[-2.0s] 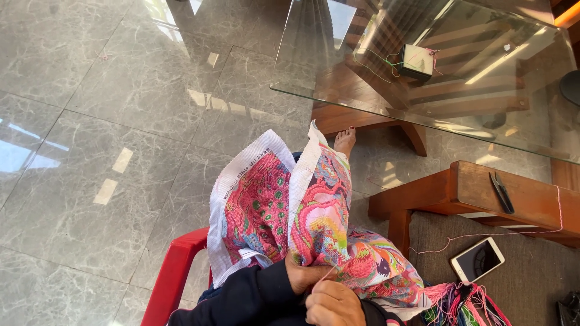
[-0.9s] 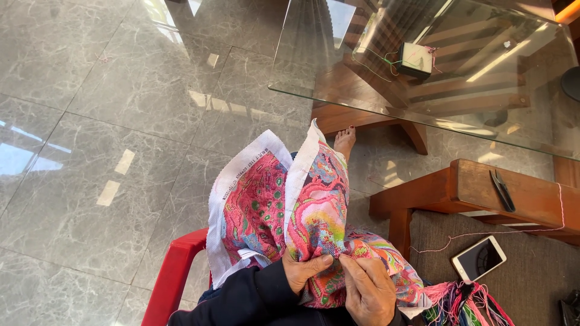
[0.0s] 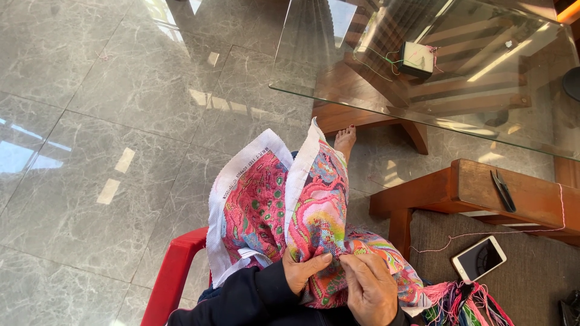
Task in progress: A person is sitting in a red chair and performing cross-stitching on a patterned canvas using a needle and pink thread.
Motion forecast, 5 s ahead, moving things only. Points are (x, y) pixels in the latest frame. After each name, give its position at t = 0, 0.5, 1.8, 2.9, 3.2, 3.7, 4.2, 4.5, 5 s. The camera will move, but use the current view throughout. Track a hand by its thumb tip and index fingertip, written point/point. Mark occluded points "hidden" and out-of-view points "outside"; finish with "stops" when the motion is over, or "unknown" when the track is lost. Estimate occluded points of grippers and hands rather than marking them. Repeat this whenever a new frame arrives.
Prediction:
left hand: (331, 254)/(329, 244) (331, 253)/(332, 234) (345, 267)/(347, 247) (334, 258)/(336, 241) (335, 258)/(338, 241) (337, 258)/(338, 243) (338, 246)/(338, 235) (335, 245)/(338, 242) (337, 240)/(341, 241)

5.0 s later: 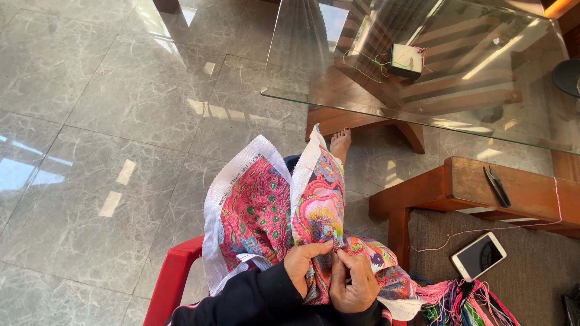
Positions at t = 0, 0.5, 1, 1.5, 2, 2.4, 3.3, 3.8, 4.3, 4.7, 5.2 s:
needle with pink thread: (336, 249) (332, 252) (340, 249) (334, 251) (354, 233) (363, 236) (339, 253) (337, 254) (336, 255) (332, 256) (338, 253)
left hand: (331, 241)/(336, 242) (329, 246)/(334, 244) (333, 265)/(335, 243) (331, 271)/(331, 259) (331, 268)/(331, 245) (335, 257)/(330, 234) (329, 257)/(326, 239) (329, 258)/(325, 243) (330, 256)/(327, 242) (328, 258)/(331, 253) (336, 266)/(337, 245)
right hand: (336, 255)/(339, 251) (330, 257)/(338, 251) (337, 264)/(344, 244) (339, 251)/(338, 254) (364, 225)/(358, 231) (376, 230)/(374, 232) (349, 265)/(343, 254) (348, 264)/(339, 253) (344, 264)/(339, 254) (337, 266)/(338, 257) (343, 263)/(343, 252)

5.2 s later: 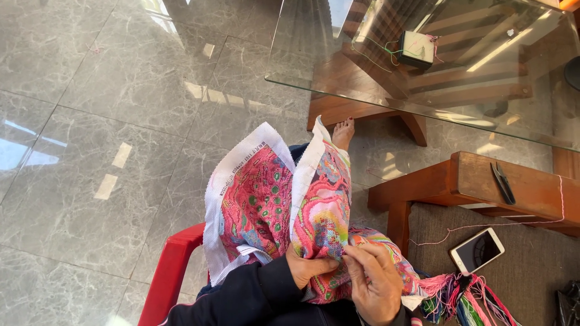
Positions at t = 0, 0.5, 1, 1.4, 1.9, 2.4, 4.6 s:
needle with pink thread: (343, 248) (335, 251) (352, 266) (340, 257) (345, 254) (344, 253) hidden
left hand: (340, 261)/(341, 240) (340, 261)/(337, 239) (329, 256)/(328, 243) (335, 255)/(333, 244) (336, 256)/(333, 241) (333, 257)/(327, 241) (304, 242)/(304, 224)
right hand: (347, 259)/(347, 248) (353, 259)/(347, 260) (360, 272)/(353, 272) (346, 268)/(345, 255) (349, 263)/(350, 252) (349, 260)/(348, 252) unknown

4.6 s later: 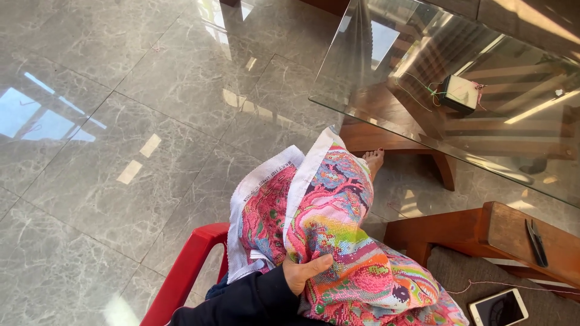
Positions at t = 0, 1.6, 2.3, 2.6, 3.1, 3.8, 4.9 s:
needle with pink thread: hidden hidden (336, 264) (343, 263) (357, 269) (343, 267) (338, 268)
left hand: (320, 264)/(321, 245) (332, 261)/(324, 238) (335, 266)/(337, 249) (335, 267)/(336, 250) (330, 272)/(332, 258) (336, 263)/(335, 245) (334, 266)/(342, 263)

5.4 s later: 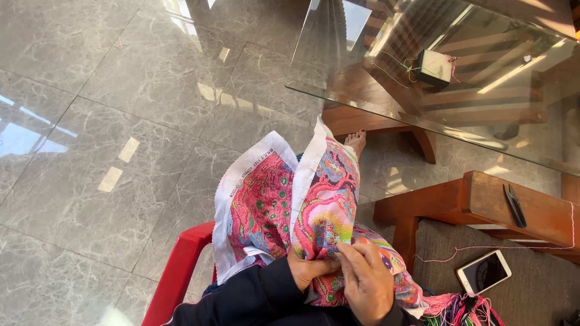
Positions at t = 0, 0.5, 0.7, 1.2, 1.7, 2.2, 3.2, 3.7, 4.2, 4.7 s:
needle with pink thread: (336, 247) (356, 254) (345, 267) (342, 250) (342, 250) (343, 248) (338, 250) (342, 248) (336, 238) (355, 234)
left hand: (341, 261)/(344, 241) (333, 255)/(335, 243) (331, 253)/(332, 241) (333, 252)/(335, 238) (334, 250)/(335, 239) (333, 246)/(333, 233) (333, 249)/(344, 250) (337, 249)/(335, 230) (341, 257)/(339, 233) (333, 253)/(330, 240)
right hand: (341, 257)/(340, 245) (364, 251)/(357, 258) (357, 277)/(348, 277) (346, 259)/(347, 249) (350, 257)/(346, 248) (346, 253)/(347, 247) (343, 254)/(343, 250) (347, 253)/(347, 251) (339, 242)/(339, 243) (365, 234)/(356, 236)

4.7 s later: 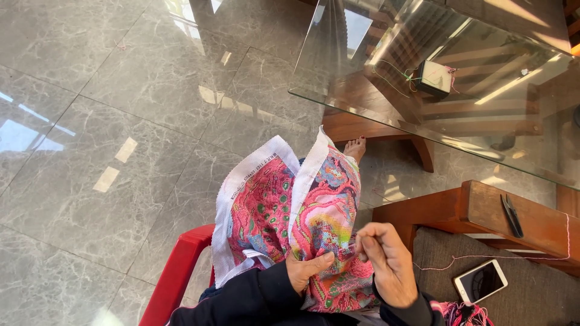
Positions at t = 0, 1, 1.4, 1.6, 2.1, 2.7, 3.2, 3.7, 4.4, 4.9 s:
needle with pink thread: (356, 239) (355, 246) (344, 252) (343, 252) (342, 253) (339, 253) (338, 254) (337, 251) (352, 241) (350, 266)
left hand: (333, 258)/(330, 246) (336, 255)/(333, 235) (334, 256)/(333, 243) (334, 256)/(333, 242) (335, 256)/(334, 241) (334, 249)/(335, 240) (338, 256)/(343, 243) (342, 262)/(343, 244) (340, 261)/(339, 242) (333, 261)/(333, 248)
right hand: (366, 239)/(357, 241) (366, 251)/(359, 249) (354, 263)/(348, 251) (356, 263)/(348, 251) (353, 264)/(346, 251) (344, 262)/(343, 254) (342, 260)/(340, 255) (339, 254)/(341, 255) (360, 238)/(358, 241) (358, 269)/(351, 271)

